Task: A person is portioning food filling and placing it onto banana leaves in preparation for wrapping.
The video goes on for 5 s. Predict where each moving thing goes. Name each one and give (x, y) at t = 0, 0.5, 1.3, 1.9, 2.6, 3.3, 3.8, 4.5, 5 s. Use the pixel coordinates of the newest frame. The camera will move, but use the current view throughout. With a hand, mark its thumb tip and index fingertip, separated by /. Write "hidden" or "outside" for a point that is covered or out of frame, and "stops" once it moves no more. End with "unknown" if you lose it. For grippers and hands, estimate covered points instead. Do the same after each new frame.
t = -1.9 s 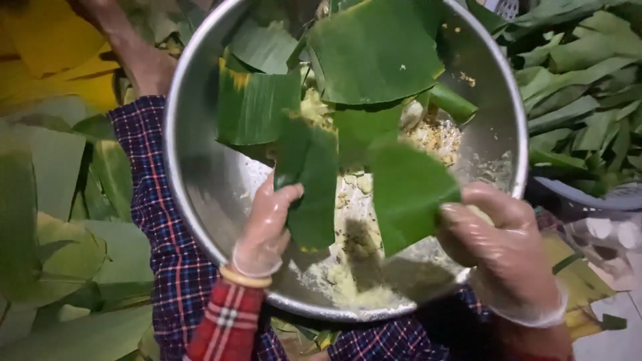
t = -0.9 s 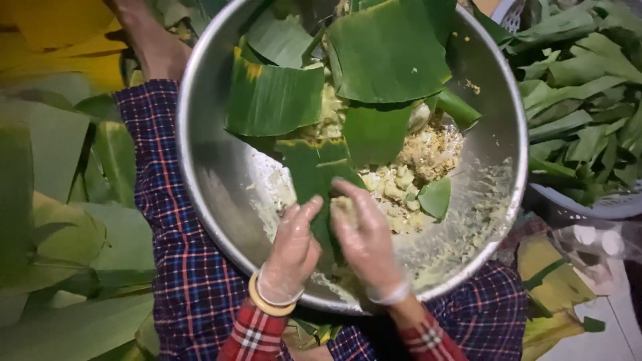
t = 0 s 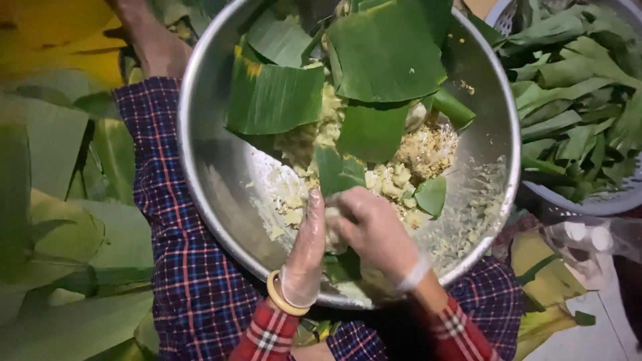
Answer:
dark green banana leaf wrapper: (339, 191) (355, 210) (328, 195) (333, 192) (347, 204) (335, 237) (337, 229) (384, 278) outside
pale dough portion: (334, 229) (347, 230) (325, 225) (340, 224) (363, 221) hidden hidden hidden hidden
black-handled scissors: hidden hidden hidden hidden hidden hidden (547, 356) outside outside
left hand: (314, 201)/(336, 181) (343, 199)/(352, 182) (308, 194)/(312, 189) (326, 197)/(340, 211) (339, 198)/(353, 184) (336, 206)/(363, 211) (337, 209)/(345, 231) (407, 269)/(407, 266) outside
right hand: (332, 218)/(327, 214) (362, 189)/(362, 179) (341, 251)/(329, 211) (326, 254)/(326, 213) (351, 266)/(361, 242) (347, 243)/(336, 224) (345, 252)/(351, 253) outside/(486, 353) outside

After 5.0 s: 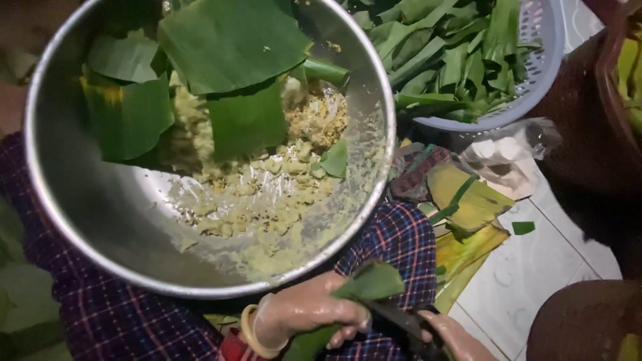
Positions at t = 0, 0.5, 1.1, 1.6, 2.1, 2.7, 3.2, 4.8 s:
dark green banana leaf wrapper: (339, 313) (341, 309) (276, 299) (225, 269) (219, 244) hidden hidden hidden
black-handled scissors: (403, 323) (465, 309) hidden hidden (452, 296) stops
narrow leaf trimming: hidden (393, 201) (393, 201) (393, 201) (393, 201) hidden hidden (354, 205)
left hand: (361, 322)/(358, 325) (356, 261)/(363, 293) (241, 268)/(282, 262) (195, 240)/(231, 244) (196, 220)/(219, 239) (156, 219)/(161, 209) (171, 215)/(179, 202) unknown
right hand: (441, 342)/(424, 317) (466, 320)/(472, 304) (267, 309)/(264, 292) (215, 283)/(225, 255) (223, 254)/(228, 247) (296, 157)/(296, 153) (326, 182)/(323, 164) (351, 205)/(349, 176)

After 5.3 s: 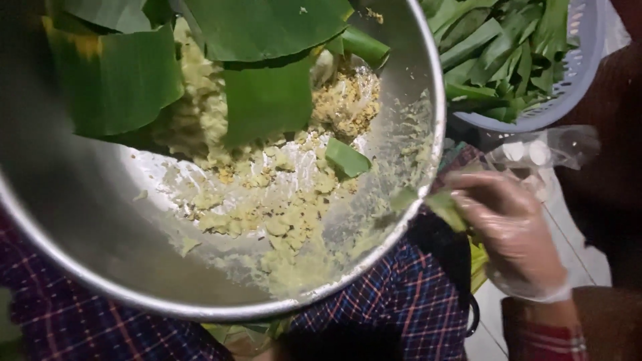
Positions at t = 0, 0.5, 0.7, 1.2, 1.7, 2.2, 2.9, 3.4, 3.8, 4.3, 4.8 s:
small folded leaf scrap: (347, 158) (347, 158) (347, 158) (344, 152) (468, 157) (455, 170) stops
narrow leaf trimming: (441, 209) (400, 248) (484, 204) hidden hidden hidden hidden hidden hidden hidden hidden
pale dough portion: hidden hidden hidden hidden hidden hidden (250, 247) (288, 266) (306, 262) (300, 265) (204, 222)
right hand: (461, 209)/(455, 187) (421, 240)/(410, 220) (508, 215)/(511, 182) (348, 157)/(347, 160) (481, 176)/(491, 139) (247, 272)/(259, 260) (252, 264)/(241, 258) (268, 270)/(285, 269) (306, 284)/(305, 273) (299, 288)/(289, 274) (212, 244)/(187, 197)

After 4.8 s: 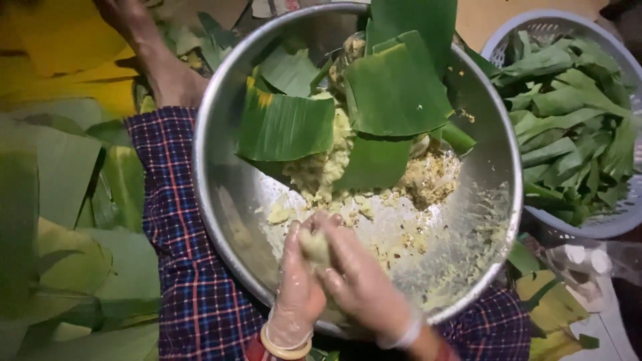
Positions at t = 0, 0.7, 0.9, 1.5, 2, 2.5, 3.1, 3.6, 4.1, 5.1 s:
pale dough portion: (315, 246) (321, 259) (322, 259) (333, 245) (312, 265) (334, 267) (315, 268) (333, 252) (335, 247) (321, 242)
left hand: (306, 227)/(333, 218) (326, 245)/(332, 219) (322, 236)/(325, 211) (340, 241)/(346, 223) (317, 247)/(328, 240) (327, 256)/(331, 234) (311, 248)/(313, 228) (346, 250)/(333, 216) (327, 237)/(329, 215) (315, 237)/(317, 202)
right hand: (320, 265)/(310, 223) (323, 265)/(312, 260) (327, 284)/(324, 249) (328, 247)/(326, 247) (449, 186)/(434, 177) (414, 188)/(413, 172) (416, 186)/(417, 179) (433, 170)/(433, 166) (420, 169)/(419, 167) (333, 243)/(351, 192)

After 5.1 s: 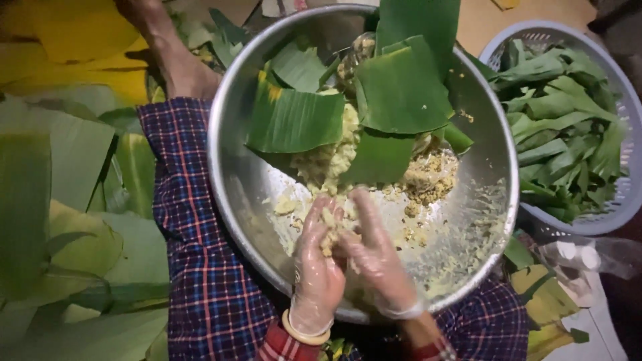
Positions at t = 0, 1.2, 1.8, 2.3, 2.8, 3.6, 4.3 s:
pale dough portion: (330, 233) (338, 246) (370, 255) (364, 270) (402, 241) (354, 250) (316, 256)
banana leaf wrapper with yellow patch: (295, 119) (295, 119) (295, 119) (316, 120) (351, 201) (279, 328) (329, 247)
left hand: (325, 227)/(326, 194) (347, 232)/(329, 200) (380, 234)/(367, 188) (309, 167)/(328, 156) (333, 268)/(335, 274) outside/(235, 319) (305, 295)/(298, 246)
right hand: (345, 232)/(361, 185) (339, 268)/(337, 243) (381, 255)/(370, 228) (365, 274)/(356, 247) (406, 238)/(398, 213) outside/(229, 341) (323, 317)/(314, 277)

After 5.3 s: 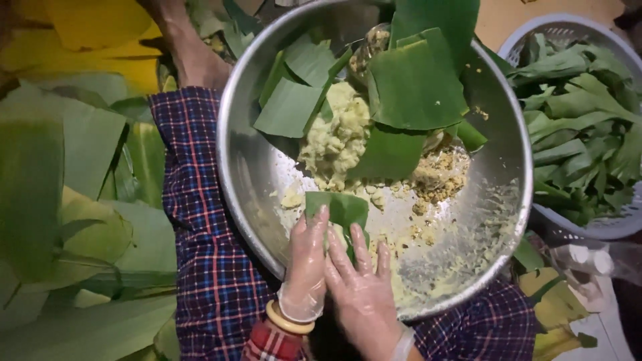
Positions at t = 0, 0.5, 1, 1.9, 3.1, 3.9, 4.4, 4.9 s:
banana leaf wrapper with yellow patch: (338, 225) (336, 223) (359, 240) (340, 226) (325, 228) (339, 230) (345, 230) (348, 237)
left hand: (324, 213)/(337, 210) (320, 212)/(333, 210) (330, 218)/(346, 223) (326, 240)/(317, 210) (330, 210)/(338, 207) (342, 222)/(343, 202) (345, 225)/(347, 205) (352, 232)/(350, 202)
right hand: (340, 287)/(319, 247) (332, 272)/(318, 234) (371, 261)/(359, 214) (344, 283)/(331, 239) (326, 271)/(341, 220) (335, 265)/(358, 218) (336, 264)/(344, 237) (354, 256)/(334, 259)

